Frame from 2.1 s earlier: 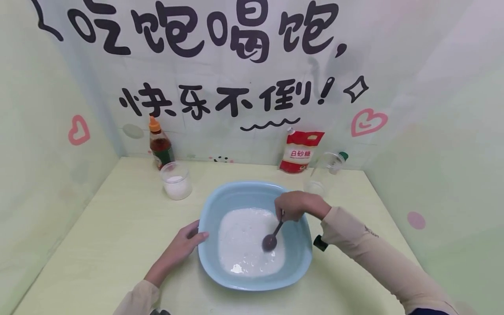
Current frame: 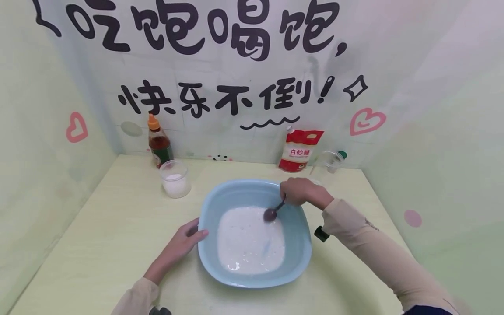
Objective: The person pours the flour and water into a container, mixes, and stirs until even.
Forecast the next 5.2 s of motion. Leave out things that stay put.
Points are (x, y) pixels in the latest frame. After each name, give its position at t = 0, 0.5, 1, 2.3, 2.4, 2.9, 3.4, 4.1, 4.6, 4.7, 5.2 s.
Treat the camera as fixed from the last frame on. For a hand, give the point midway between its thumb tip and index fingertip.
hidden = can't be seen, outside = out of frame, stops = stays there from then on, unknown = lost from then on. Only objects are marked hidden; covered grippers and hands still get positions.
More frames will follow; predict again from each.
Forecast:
dark brown spoon: (276, 209) (238, 231) hidden (260, 204) (248, 217) (281, 229) (239, 217) (274, 207) (239, 243) (256, 251) (256, 200)
right hand: (285, 204) (252, 225) unknown

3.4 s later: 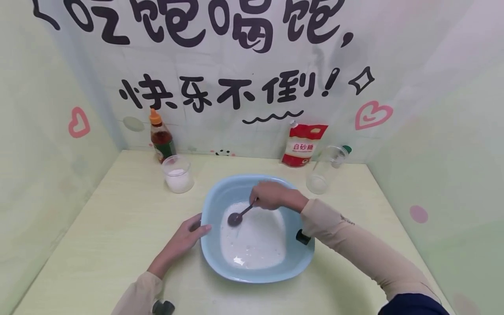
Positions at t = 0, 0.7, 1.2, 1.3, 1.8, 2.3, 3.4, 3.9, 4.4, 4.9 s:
dark brown spoon: (242, 214) (277, 203) (242, 239) (259, 248) (259, 197) (251, 248) (238, 237) (275, 204) (236, 228) (276, 206)
right hand: (254, 209) (286, 199) (255, 227) (270, 232) (269, 193) (264, 232) (250, 227) (284, 200) (251, 222) (285, 203)

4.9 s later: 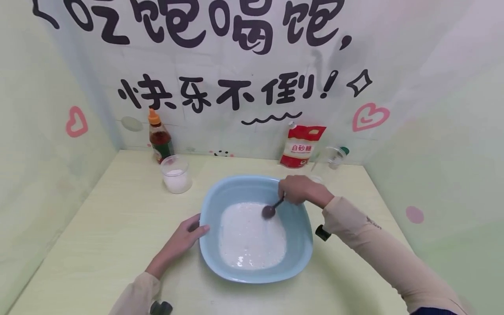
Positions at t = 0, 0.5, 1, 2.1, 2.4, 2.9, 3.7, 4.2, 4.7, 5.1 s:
dark brown spoon: (275, 207) (234, 229) (281, 214) (279, 209) (248, 202) (251, 249) (274, 223) (285, 221) (293, 199) (322, 194)
right hand: (284, 203) (248, 223) (290, 208) (288, 206) (261, 202) (263, 239) (287, 223) (295, 216) (316, 208) (336, 210)

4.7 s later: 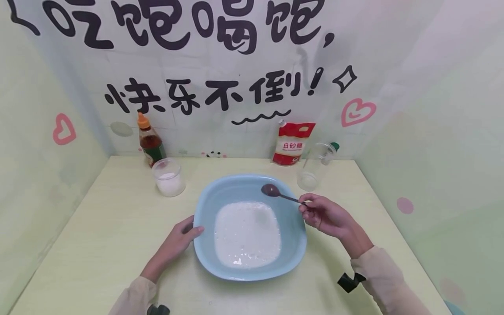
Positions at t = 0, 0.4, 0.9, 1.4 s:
dark brown spoon: (283, 196) (311, 189) (331, 213) hidden
right hand: (306, 204) (325, 204) (340, 223) unknown

